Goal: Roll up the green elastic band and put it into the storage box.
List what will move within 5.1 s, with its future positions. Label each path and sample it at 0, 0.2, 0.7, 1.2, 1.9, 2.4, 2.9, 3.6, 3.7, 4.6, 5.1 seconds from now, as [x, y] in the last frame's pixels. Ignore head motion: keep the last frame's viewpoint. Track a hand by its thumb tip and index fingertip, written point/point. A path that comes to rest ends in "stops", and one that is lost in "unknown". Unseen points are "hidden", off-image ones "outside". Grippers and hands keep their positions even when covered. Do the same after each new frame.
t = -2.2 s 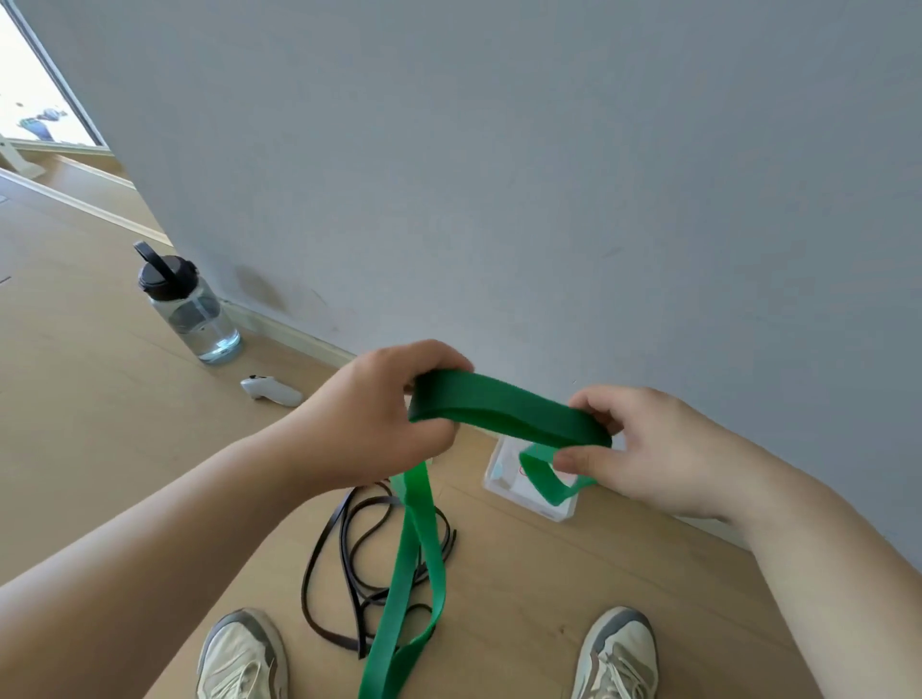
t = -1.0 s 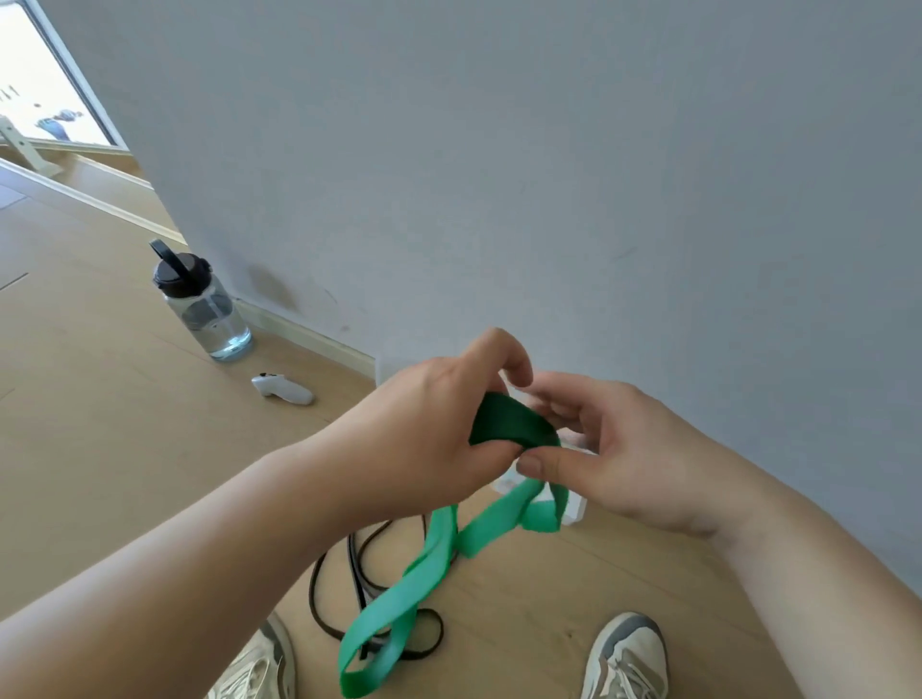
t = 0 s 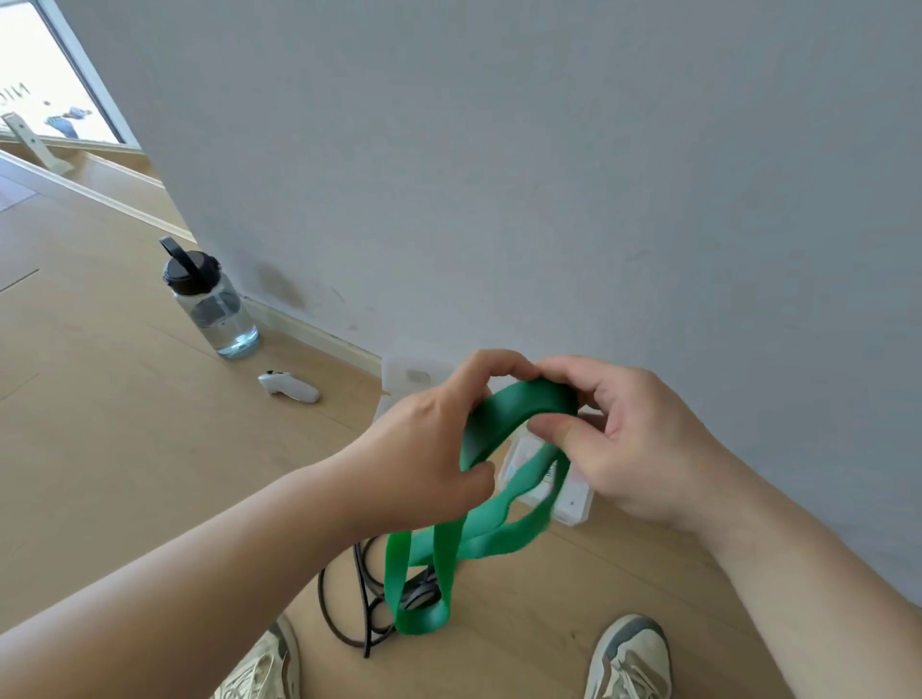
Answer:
green elastic band: [516, 404] [527, 388] [517, 397] [525, 377] [519, 425] [507, 443] [517, 444] [531, 405] [519, 420] [524, 401] [512, 392]
left hand: [487, 464]/[531, 376] [481, 460]/[491, 408] [530, 424]/[528, 358] [493, 473]/[476, 440] [498, 455]/[534, 356] [506, 473]/[509, 426] [471, 486]/[491, 448] [481, 478]/[470, 446] [461, 442]/[481, 391] [481, 398]/[486, 383] [480, 422]/[484, 331]
right hand: [532, 419]/[508, 383] [566, 392]/[553, 355] [525, 435]/[512, 365] [594, 386]/[579, 379] [526, 460]/[517, 414] [504, 498]/[496, 435] [542, 475]/[535, 433] [578, 406]/[568, 390] [571, 451]/[561, 439] [506, 425]/[497, 390] [522, 402]/[502, 382]

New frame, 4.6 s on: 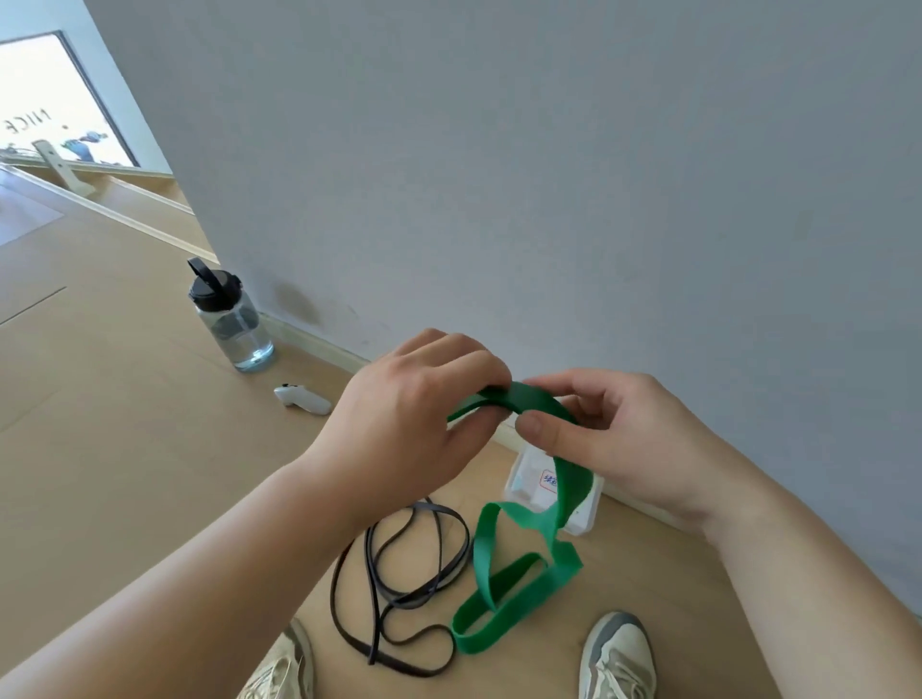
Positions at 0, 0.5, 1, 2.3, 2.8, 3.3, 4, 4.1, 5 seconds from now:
green elastic band: [536, 402] [524, 396] [514, 400] [544, 451] [549, 461] [531, 444] [517, 463] [519, 466] [537, 459]
left hand: [498, 400]/[502, 388] [496, 423]/[499, 343] [491, 397]/[490, 382] [494, 375]/[498, 373] [517, 386]/[520, 378] [507, 365]/[504, 362] [495, 381]/[502, 380] [495, 383]/[495, 385] [499, 378]/[506, 360]
right hand: [521, 421]/[512, 394] [533, 405]/[515, 388] [522, 423]/[514, 365] [532, 405]/[518, 387] [536, 384]/[543, 368] [532, 374]/[528, 360] [517, 389]/[515, 363] [519, 394]/[514, 365] [535, 382]/[532, 376]

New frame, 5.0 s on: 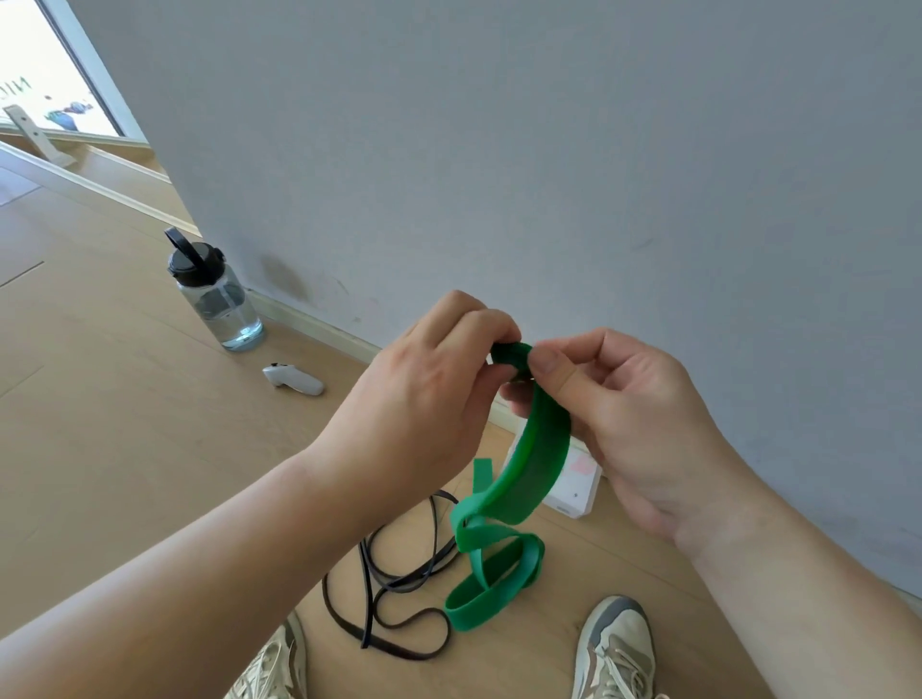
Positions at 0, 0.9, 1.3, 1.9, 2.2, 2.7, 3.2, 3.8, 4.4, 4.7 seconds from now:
green elastic band: [539, 450] [567, 456] [564, 458] [558, 466] [582, 471] [559, 421] [565, 443] [566, 428] [560, 438] [544, 421]
left hand: [496, 357]/[504, 336] [543, 373]/[510, 374] [541, 385]/[542, 343] [543, 399]/[486, 367] [526, 377]/[542, 332] [513, 332]/[501, 306] [518, 370]/[511, 308] [534, 352]/[511, 311] [532, 380]/[538, 327] [510, 366]/[507, 316]
right hand: [538, 361]/[533, 355] [552, 346]/[538, 332] [550, 349]/[553, 346] [528, 384]/[522, 357] [540, 371]/[546, 354] [561, 339]/[548, 324] [545, 347]/[538, 323] [573, 346]/[557, 317] [535, 345]/[548, 320] [542, 334]/[513, 335]

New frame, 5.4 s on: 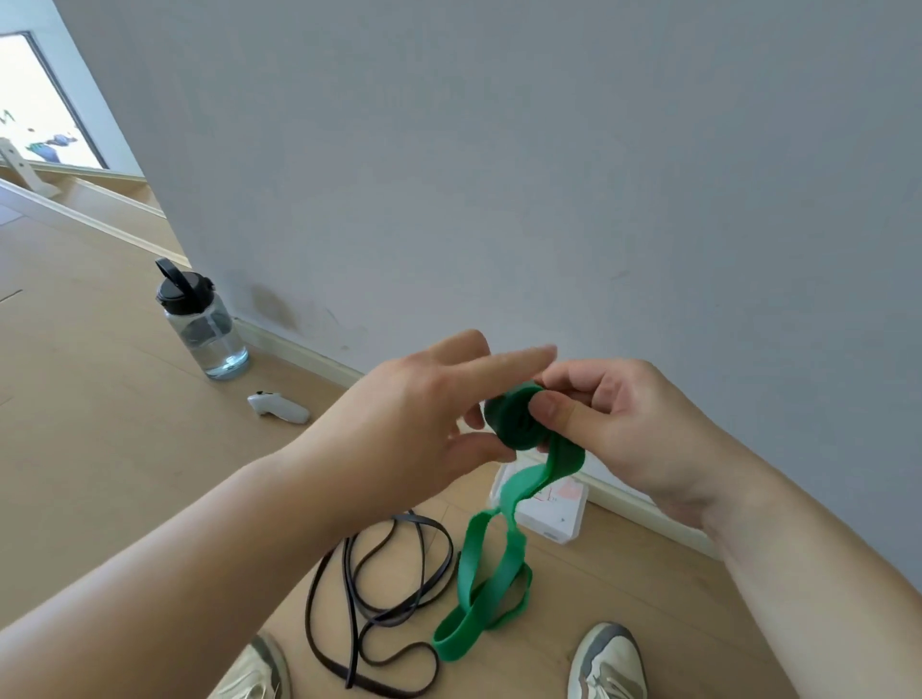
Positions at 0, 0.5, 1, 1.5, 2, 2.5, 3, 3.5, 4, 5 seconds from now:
green elastic band: [521, 421] [521, 401] [516, 408] [520, 348] [519, 355] [506, 363] [483, 408] [487, 385] [481, 375] [501, 379]
left hand: [507, 445]/[542, 368] [545, 421]/[499, 372] [516, 444]/[519, 394] [505, 372]/[503, 348] [509, 382]/[506, 349] [489, 377]/[491, 343] [482, 428]/[497, 380] [474, 422]/[474, 359] [481, 403]/[475, 361] [501, 408]/[492, 363]
right hand: [538, 401]/[513, 399] [549, 383]/[508, 370] [521, 432]/[498, 398] [561, 385]/[537, 340] [531, 386]/[513, 362] [531, 409]/[513, 352] [500, 421]/[481, 398] [515, 399]/[493, 373] [505, 415]/[490, 362] [533, 379]/[517, 350]

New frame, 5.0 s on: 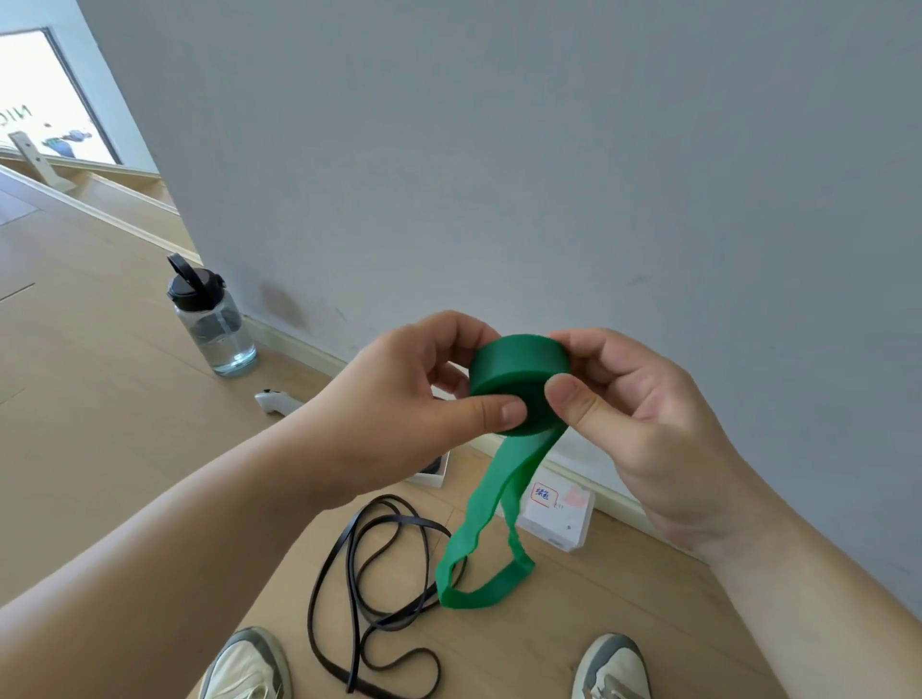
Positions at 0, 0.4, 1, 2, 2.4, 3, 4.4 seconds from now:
green elastic band: [519, 385] [513, 394] [528, 376] [535, 372] [517, 440] [528, 378] [501, 427]
left hand: [518, 414]/[510, 368] [508, 418]/[518, 366] [523, 416]/[499, 373] [508, 410]/[496, 383] [512, 460]/[527, 399] [501, 400]/[491, 364] [501, 446]/[503, 398]
right hand: [551, 385]/[535, 355] [520, 407]/[525, 354] [562, 390]/[546, 363] [577, 396]/[561, 356] [534, 445]/[518, 414] [573, 420]/[557, 378] [552, 454]/[548, 398]

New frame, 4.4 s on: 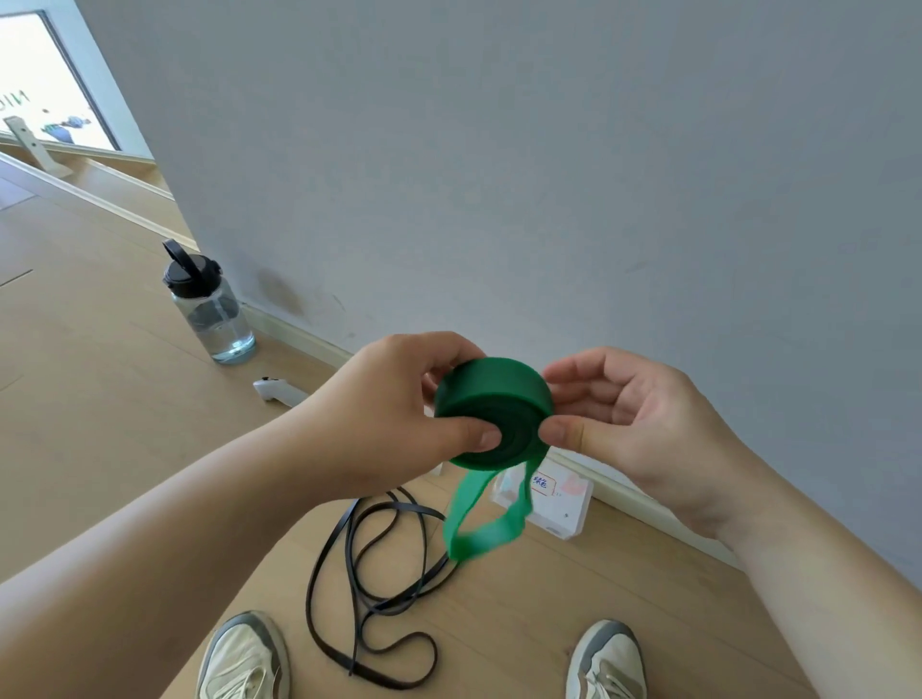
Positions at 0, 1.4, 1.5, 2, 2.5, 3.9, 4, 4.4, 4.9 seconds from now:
green elastic band: [494, 414] [501, 415] [499, 424] [508, 406] [494, 421] [509, 373] [515, 380] [504, 435] [497, 408]
left hand: [494, 433]/[496, 384] [499, 432]/[513, 351] [494, 435]/[514, 386] [495, 412]/[485, 379] [482, 439]/[490, 383] [468, 386]/[468, 355] [472, 397]/[471, 367] [497, 450]/[514, 387] [478, 410]/[466, 382]
right hand: [546, 441]/[543, 384] [531, 428]/[516, 398] [524, 433]/[509, 388] [542, 407]/[525, 377] [532, 437]/[521, 379] [569, 380]/[538, 349] [575, 387]/[550, 353] [522, 451]/[510, 401] [565, 409]/[545, 370]

